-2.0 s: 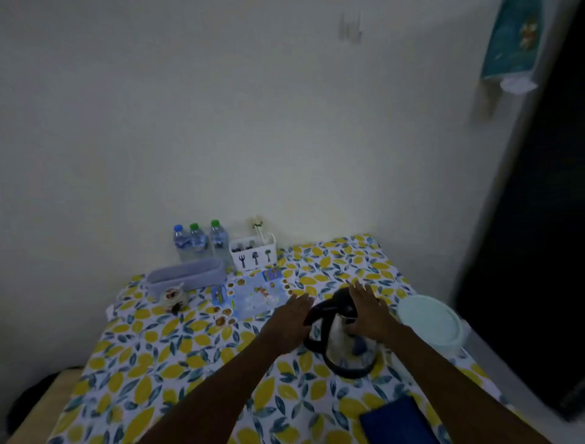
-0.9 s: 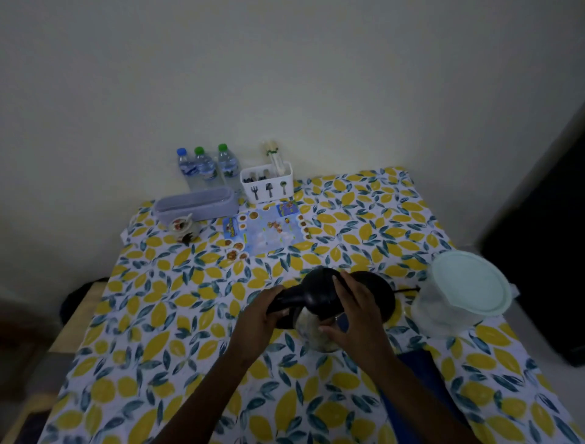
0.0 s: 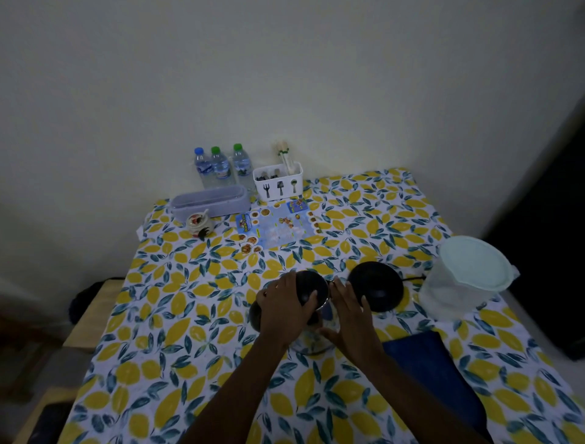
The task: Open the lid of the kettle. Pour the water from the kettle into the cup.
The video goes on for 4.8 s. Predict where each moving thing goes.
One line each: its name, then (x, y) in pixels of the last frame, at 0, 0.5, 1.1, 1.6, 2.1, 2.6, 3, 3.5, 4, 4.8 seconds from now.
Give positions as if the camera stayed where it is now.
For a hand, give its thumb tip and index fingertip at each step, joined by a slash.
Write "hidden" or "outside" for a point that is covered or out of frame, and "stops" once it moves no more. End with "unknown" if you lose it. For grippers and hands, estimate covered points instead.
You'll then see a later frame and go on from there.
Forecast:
clear plastic pitcher with mint lid: (464, 278) (464, 278) (464, 278) (464, 278) (462, 274) (462, 277) (431, 287) (373, 278) (361, 263) (365, 265)
left hand: (315, 289)/(293, 271) (259, 286)/(250, 276) (298, 306)/(287, 277) (456, 297)/(449, 268) (482, 301)/(483, 258) (479, 301)/(489, 262) (457, 317)/(460, 269) (385, 299)/(375, 250) (369, 284)/(333, 245) (374, 283)/(334, 246)
right hand: (317, 324)/(334, 287) (317, 332)/(314, 293) (337, 325)/(343, 289) (532, 292)/(534, 278) (504, 260)/(497, 272) (500, 267)/(507, 286) (470, 269)/(485, 289) (383, 240)/(410, 255) (344, 228)/(375, 232) (344, 230)/(374, 236)

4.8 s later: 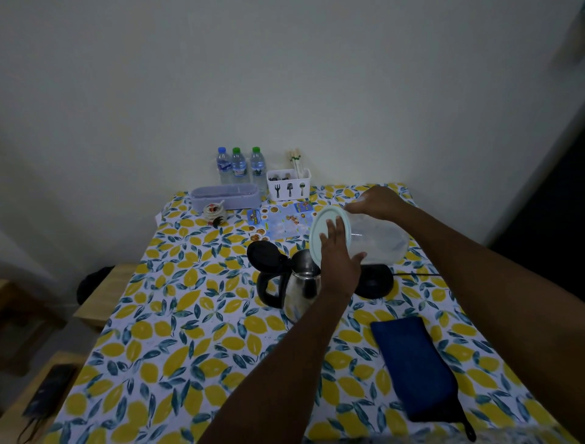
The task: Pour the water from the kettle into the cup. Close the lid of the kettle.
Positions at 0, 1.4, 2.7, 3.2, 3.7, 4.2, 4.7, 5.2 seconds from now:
steel electric kettle with black lid and handle: (302, 286) (302, 286) (302, 286) (302, 286) (307, 291) (311, 290) (312, 292) (306, 287)
clear plastic pitcher with mint lid: (360, 240) (406, 265) (457, 265) stops
left hand: (366, 252)/(336, 220) (419, 278)/(425, 239) (464, 281)/(470, 254) (361, 281)/(358, 258) (273, 272)/(250, 246) (316, 266)/(311, 241) (314, 274)/(318, 257) (369, 321)/(370, 304)
right hand: (345, 209)/(368, 214) (432, 236)/(432, 247) (498, 260)/(496, 254) (374, 290)/(389, 256) (316, 295)/(334, 257) (317, 291)/(329, 261) (318, 289)/(333, 257) (380, 324)/(387, 310)

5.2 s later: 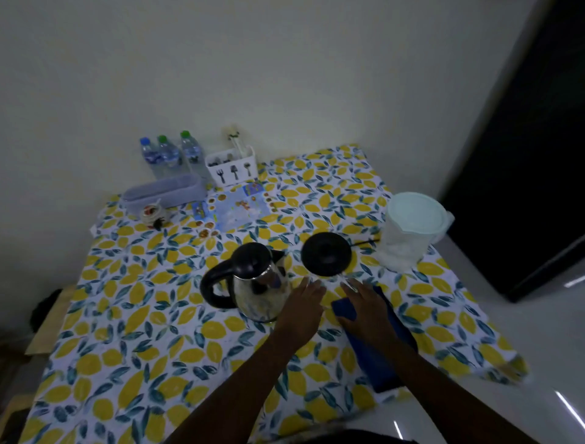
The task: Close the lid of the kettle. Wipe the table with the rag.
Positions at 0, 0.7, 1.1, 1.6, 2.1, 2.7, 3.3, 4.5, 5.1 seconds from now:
steel electric kettle with black lid and handle: (258, 284) (258, 284) (258, 284) (251, 288) (245, 287) (256, 285) (254, 284) (253, 270) (250, 249)
dark blue rag: (376, 339) (370, 329) (345, 304) (239, 259) (236, 260) (251, 252) (279, 276) (297, 288) (301, 292)
left hand: (322, 307)/(322, 288) (343, 325)/(340, 305) (301, 289)/(299, 274) (219, 278)/(215, 265) (219, 277)/(215, 267) (227, 276)/(223, 260) (228, 275)/(225, 257) (219, 269)/(219, 262) (226, 275)/(203, 259)
right hand: (332, 309)/(342, 289) (361, 337)/(359, 318) (340, 291)/(336, 272) (238, 257)/(239, 242) (223, 270)/(232, 254) (229, 242)/(244, 244) (279, 256)/(276, 262) (299, 290)/(302, 269) (282, 295)/(292, 279)

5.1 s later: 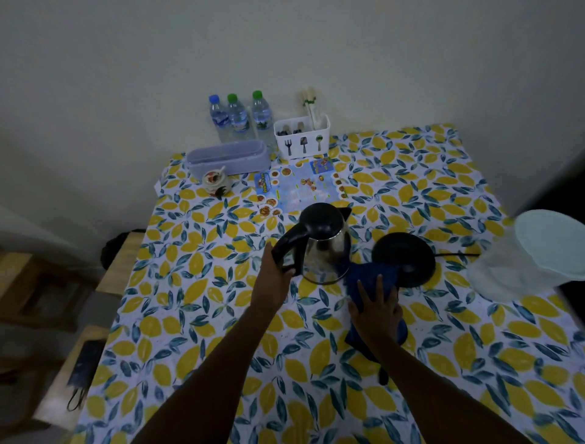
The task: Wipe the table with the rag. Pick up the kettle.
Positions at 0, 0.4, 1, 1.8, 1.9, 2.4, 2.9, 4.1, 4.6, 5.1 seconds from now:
dark blue rag: (375, 305) (369, 314) (325, 331) (308, 316) (295, 318) (303, 312) (367, 314) (426, 368) (422, 362) (415, 362)
left hand: (295, 272)/(272, 247) (292, 343)/(271, 303) (285, 362)/(264, 308) (279, 372)/(250, 326) (279, 374)/(248, 329) (278, 374)/(243, 333) (299, 365)/(280, 322) (345, 380)/(331, 335) (362, 379)/(351, 339) (329, 283)/(321, 254)
right hand: (350, 302)/(361, 284) (345, 318)/(352, 296) (315, 342)/(308, 321) (290, 327)/(285, 307) (280, 330)/(275, 308) (287, 324)/(280, 304) (353, 322)/(348, 301) (413, 372)/(415, 341) (403, 361)/(412, 338) (350, 272)/(359, 236)

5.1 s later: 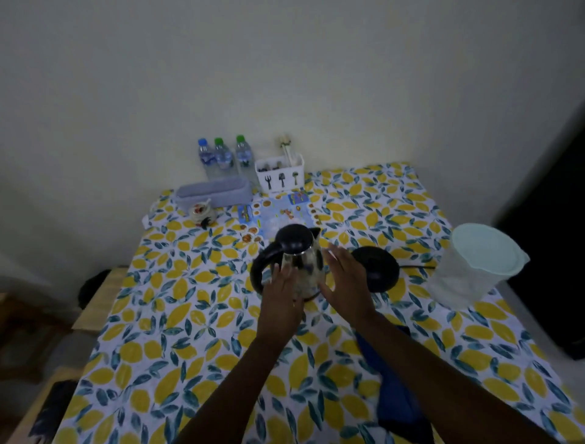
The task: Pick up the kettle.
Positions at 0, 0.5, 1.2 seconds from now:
steel electric kettle with black lid and handle: (298, 262) (296, 265) (358, 242)
left hand: (301, 293)/(294, 268) (273, 265)/(271, 243) (330, 235)/(330, 219)
right hand: (319, 282)/(326, 250) (293, 268)/(300, 228) (355, 241)/(373, 205)

